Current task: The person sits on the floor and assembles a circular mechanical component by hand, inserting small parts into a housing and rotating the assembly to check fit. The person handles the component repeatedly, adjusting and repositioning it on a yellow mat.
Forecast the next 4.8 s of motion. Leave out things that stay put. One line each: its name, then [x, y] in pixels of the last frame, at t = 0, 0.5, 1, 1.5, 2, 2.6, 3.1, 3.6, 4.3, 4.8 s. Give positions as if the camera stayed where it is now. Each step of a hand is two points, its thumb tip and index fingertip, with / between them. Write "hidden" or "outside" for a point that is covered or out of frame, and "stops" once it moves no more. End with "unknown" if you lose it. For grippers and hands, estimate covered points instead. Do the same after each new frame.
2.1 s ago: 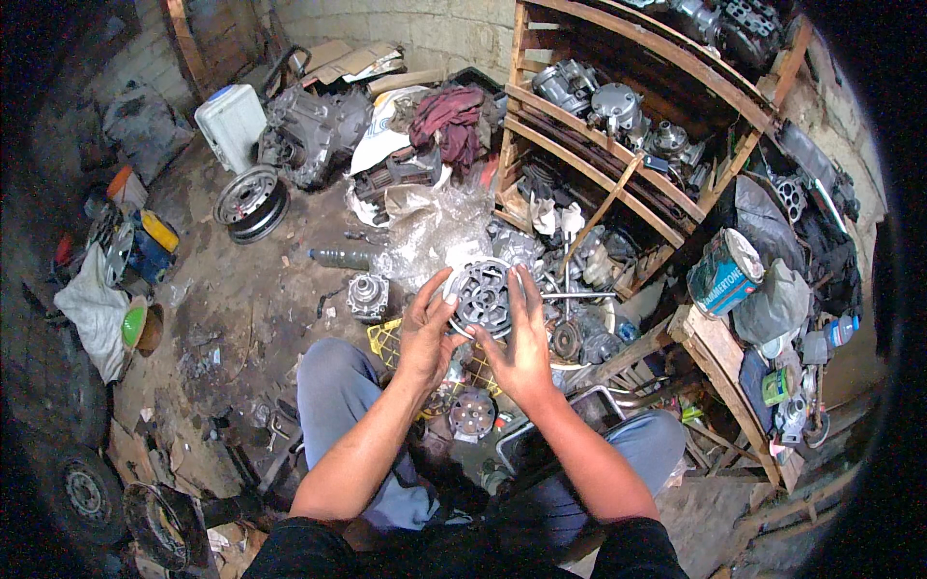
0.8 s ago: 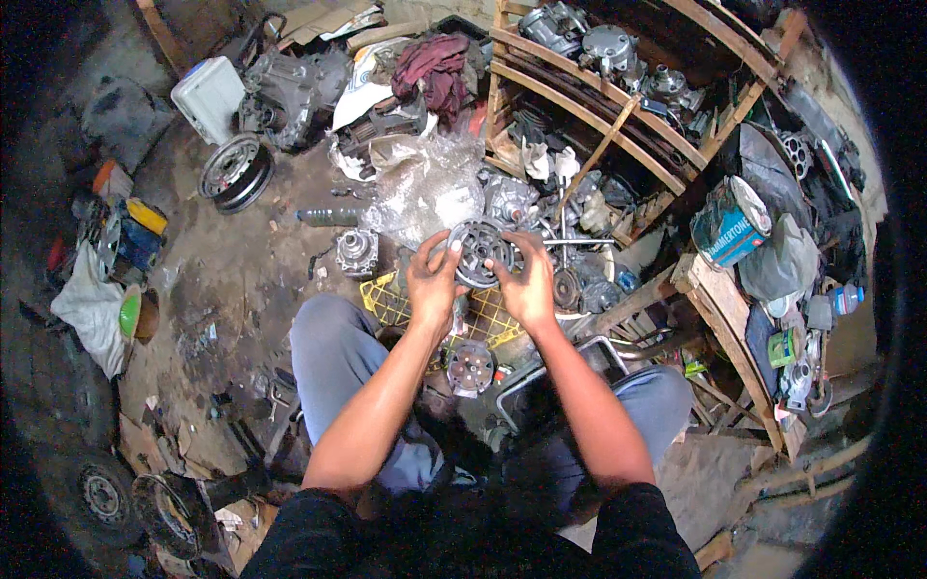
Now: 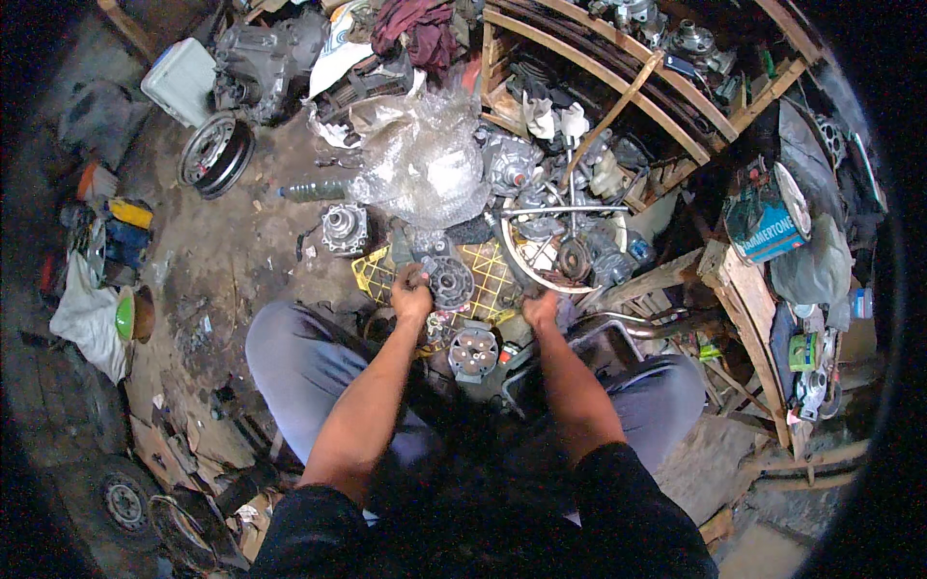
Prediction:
round silver metal housing cover: [446, 282] [457, 294] [547, 303] [510, 337] [481, 347] stops
left hand: [431, 271]/[426, 261] [431, 282]/[430, 277] [458, 331]/[454, 324] [473, 334]/[470, 326] [458, 330]/[458, 331] [462, 341]/[457, 329] [460, 344]/[458, 335] [456, 329]/[458, 328] [456, 322]/[451, 330] [455, 330]/[456, 337]
right hand: [530, 293]/[539, 287] [483, 315]/[477, 281] [544, 302]/[551, 307] [522, 340]/[531, 326] [494, 343]/[498, 330] [475, 368]/[501, 331] [467, 376]/[504, 335] [479, 364]/[493, 329] [506, 323]/[510, 331] [503, 339]/[507, 342]

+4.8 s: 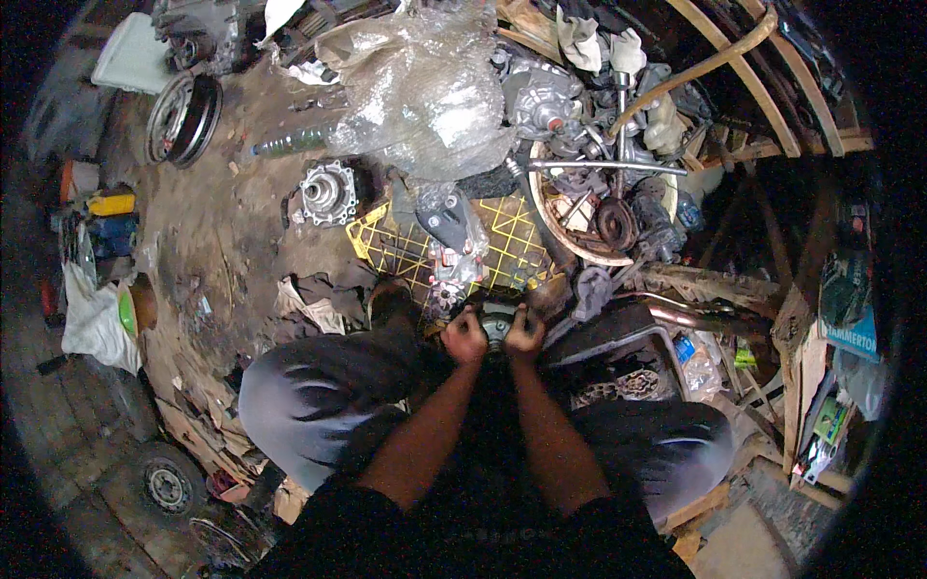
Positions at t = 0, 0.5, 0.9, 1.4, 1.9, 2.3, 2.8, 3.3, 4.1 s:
left hand: [467, 308]/[468, 312] [468, 302]/[466, 312] [484, 292]/[473, 295] [484, 295]/[478, 303] [482, 297]/[474, 302] [485, 290]/[480, 290] [486, 292]/[479, 303] [470, 302]/[472, 309] [485, 299]/[481, 301]
right hand: [522, 311]/[526, 312] [515, 305]/[520, 309] [514, 292]/[522, 291] [520, 290]/[523, 292] [515, 291]/[523, 294] [500, 286]/[508, 291] [509, 284]/[516, 302] [522, 299]/[518, 300] [519, 299]/[517, 295]

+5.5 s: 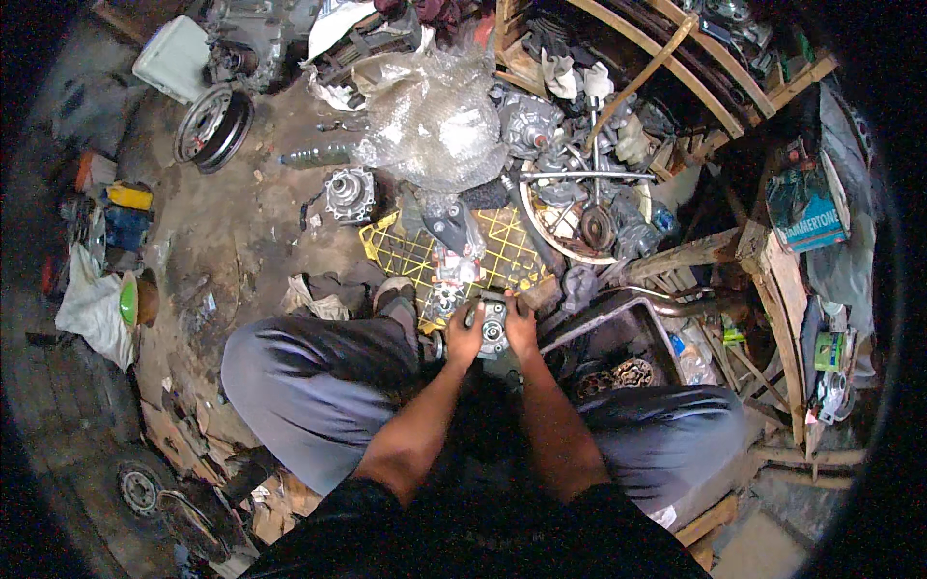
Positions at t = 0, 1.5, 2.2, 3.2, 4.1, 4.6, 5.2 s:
round silver metal housing cover: [491, 327] [488, 326] [493, 325] [493, 325] [486, 326] [573, 289] [547, 297]
left hand: [483, 306]/[474, 304] [481, 322]/[472, 305] [483, 316]/[475, 305] [481, 312]/[473, 305] [454, 307]/[465, 309] [486, 316]/[475, 310] [482, 318]/[469, 309]
right hand: [510, 293]/[514, 298] [490, 355]/[496, 299] [491, 344]/[513, 295] [489, 353]/[505, 294] [498, 335]/[506, 320] [595, 289]/[600, 292] [564, 296]/[571, 299]

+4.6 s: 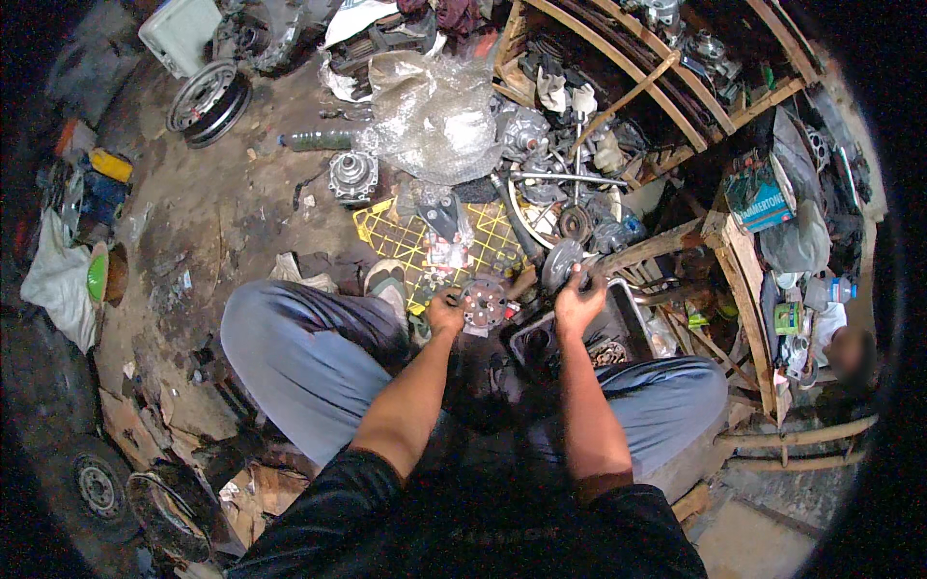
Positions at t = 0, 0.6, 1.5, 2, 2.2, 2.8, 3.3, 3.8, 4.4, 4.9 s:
round silver metal housing cover: [561, 266] [534, 276] [547, 279] [541, 278] [508, 283] [511, 262] [486, 298] [479, 303] stops
left hand: [470, 301]/[459, 295] [467, 301]/[454, 292] [465, 301]/[454, 290] [467, 280]/[455, 272] [480, 252]/[480, 268] [484, 260]/[479, 247] [465, 294]/[460, 293] [465, 300]/[460, 305] [469, 303]/[462, 301] [463, 303]/[451, 303]
right hand: [580, 265]/[584, 270] [550, 275]/[555, 279] [564, 278]/[548, 268] [556, 280]/[547, 272] [528, 277]/[521, 272] [519, 260]/[531, 240] [490, 295]/[497, 269] [480, 299]/[487, 272] [492, 304]/[496, 281] [488, 304]/[490, 282]

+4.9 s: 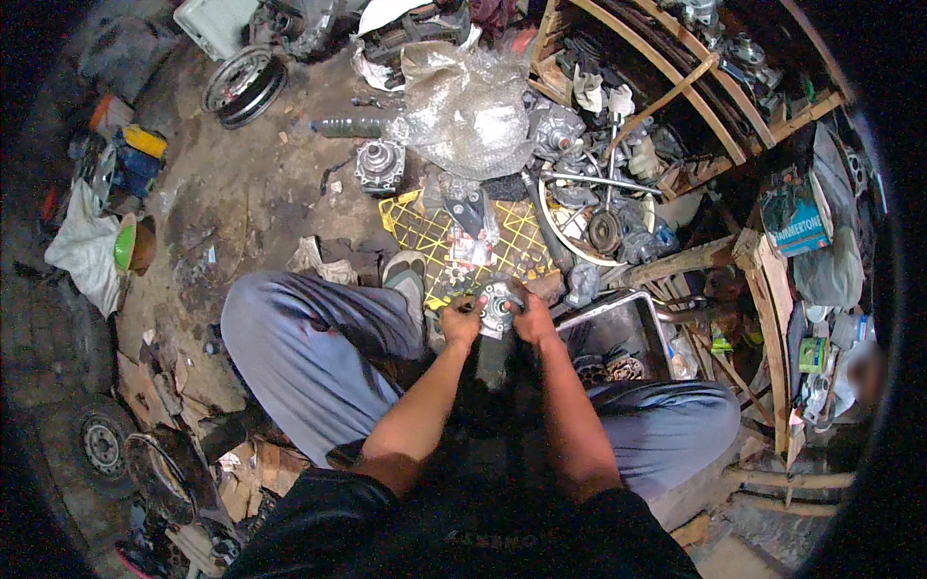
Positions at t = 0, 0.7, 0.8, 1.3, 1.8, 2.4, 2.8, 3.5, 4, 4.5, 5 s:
left hand: [484, 302]/[473, 301] [483, 305]/[472, 299] [490, 307]/[479, 298] [474, 293]/[470, 296] [482, 297]/[473, 295] [482, 292]/[473, 293] [480, 286]/[473, 284] [485, 286]/[484, 284] [477, 287]/[476, 288] [484, 290]/[475, 293] [489, 298]/[482, 294]
right hand: [508, 305]/[512, 283] [503, 307]/[510, 287] [510, 310]/[514, 289] [500, 307]/[520, 291] [500, 306]/[521, 297] [525, 293]/[527, 297] [512, 303]/[515, 303] [507, 308]/[507, 309] [517, 297]/[516, 305] [509, 279]/[509, 284] [511, 296]/[514, 305]

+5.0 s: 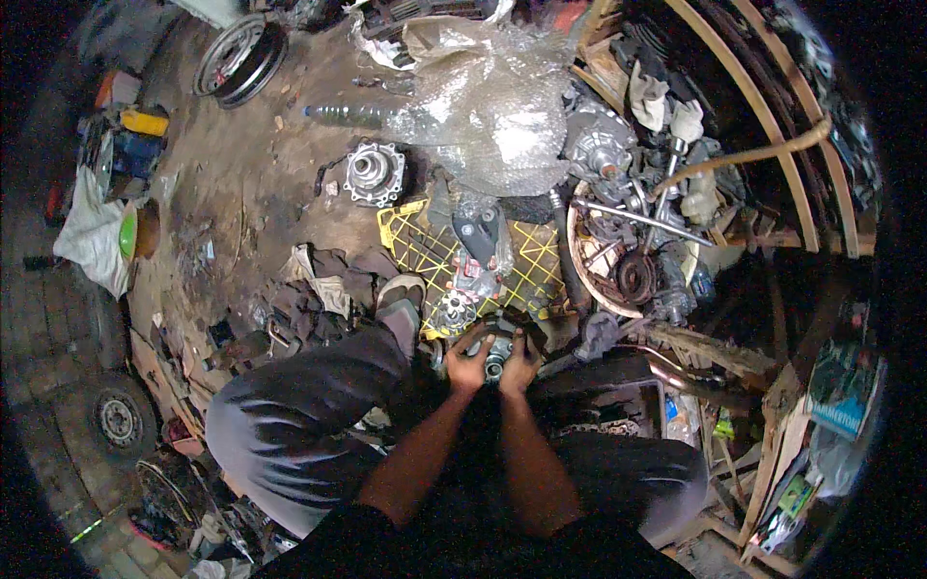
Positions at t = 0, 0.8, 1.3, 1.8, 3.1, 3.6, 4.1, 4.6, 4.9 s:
round silver metal housing cover: [495, 358] [477, 364] [477, 364] [477, 364] [497, 358] stops
left hand: [491, 338]/[485, 328] [450, 294]/[451, 301] [445, 294]/[444, 299] [472, 282]/[475, 281] [494, 353]/[475, 338] [494, 353]/[468, 329] [505, 362]/[485, 323] stops
right hand: [519, 331]/[522, 336] [489, 269]/[487, 260] [453, 249]/[455, 243] [555, 278]/[572, 229] [532, 378]/[534, 357] [527, 376]/[538, 372] [526, 351]/[536, 350] [527, 351]/[531, 354] [541, 350]/[540, 346]

